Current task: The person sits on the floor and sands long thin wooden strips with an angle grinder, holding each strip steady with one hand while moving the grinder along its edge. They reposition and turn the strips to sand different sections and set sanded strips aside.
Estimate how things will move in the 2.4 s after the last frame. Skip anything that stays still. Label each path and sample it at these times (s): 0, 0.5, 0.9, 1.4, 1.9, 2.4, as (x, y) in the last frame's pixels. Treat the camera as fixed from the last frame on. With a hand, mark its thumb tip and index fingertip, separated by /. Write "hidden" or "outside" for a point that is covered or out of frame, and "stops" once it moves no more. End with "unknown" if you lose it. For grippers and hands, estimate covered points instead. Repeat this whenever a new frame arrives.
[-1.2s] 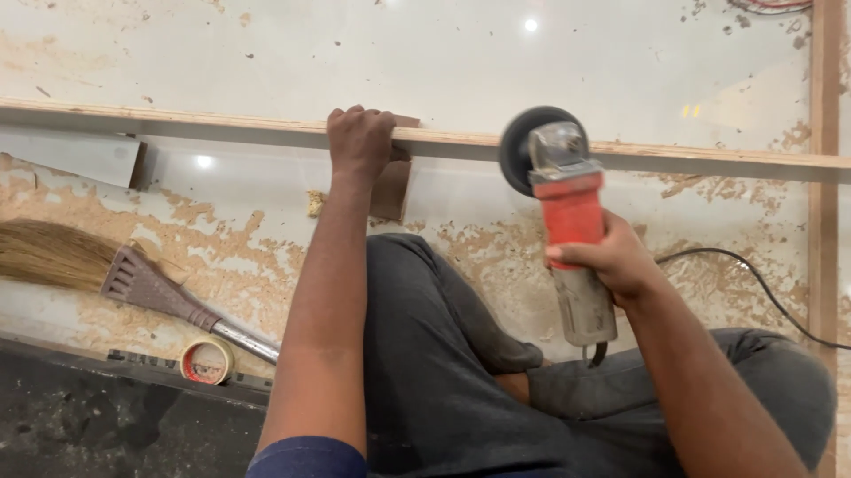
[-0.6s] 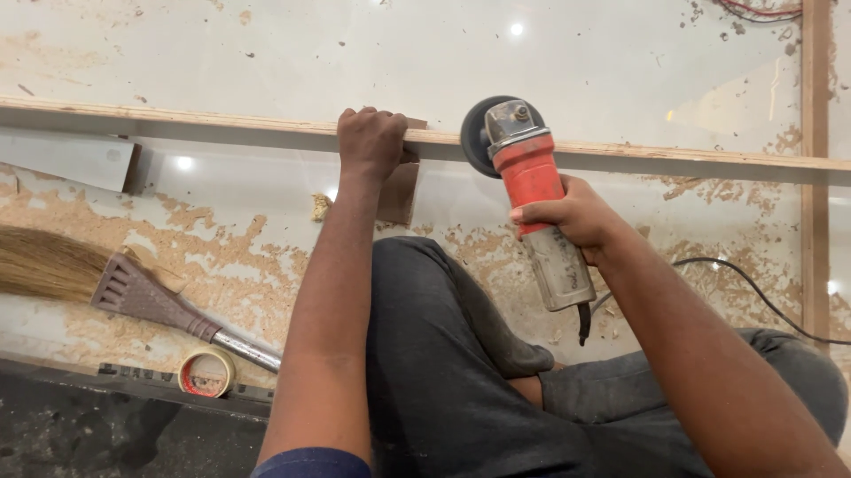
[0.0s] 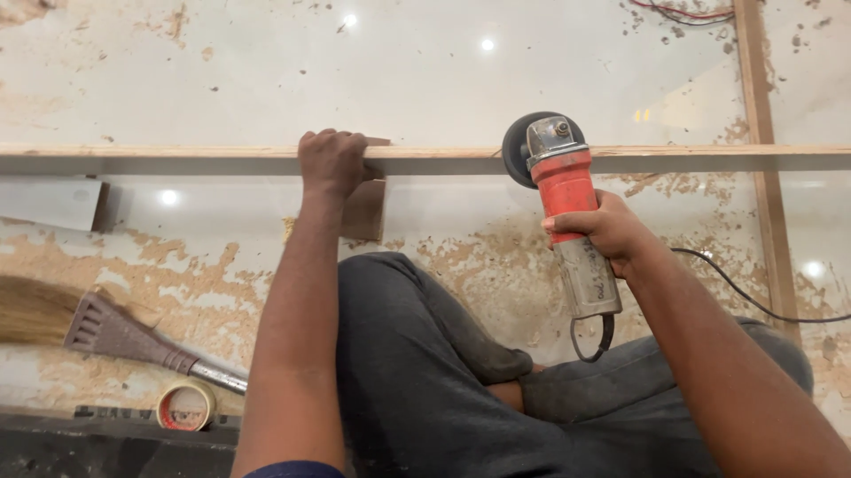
red and grey angle grinder: (568, 210) (666, 221) (770, 228) (592, 212) (472, 208) (578, 219)
left hand: (371, 159)/(357, 160) (380, 173)/(362, 159) (385, 174)/(363, 158) (375, 175)/(355, 161) (362, 164)/(352, 166) (379, 173)/(353, 166)
right hand: (548, 224)/(555, 211) (645, 228)/(645, 222) (747, 229)/(738, 229) (578, 224)/(577, 211) (457, 228)/(462, 208) (561, 232)/(564, 218)

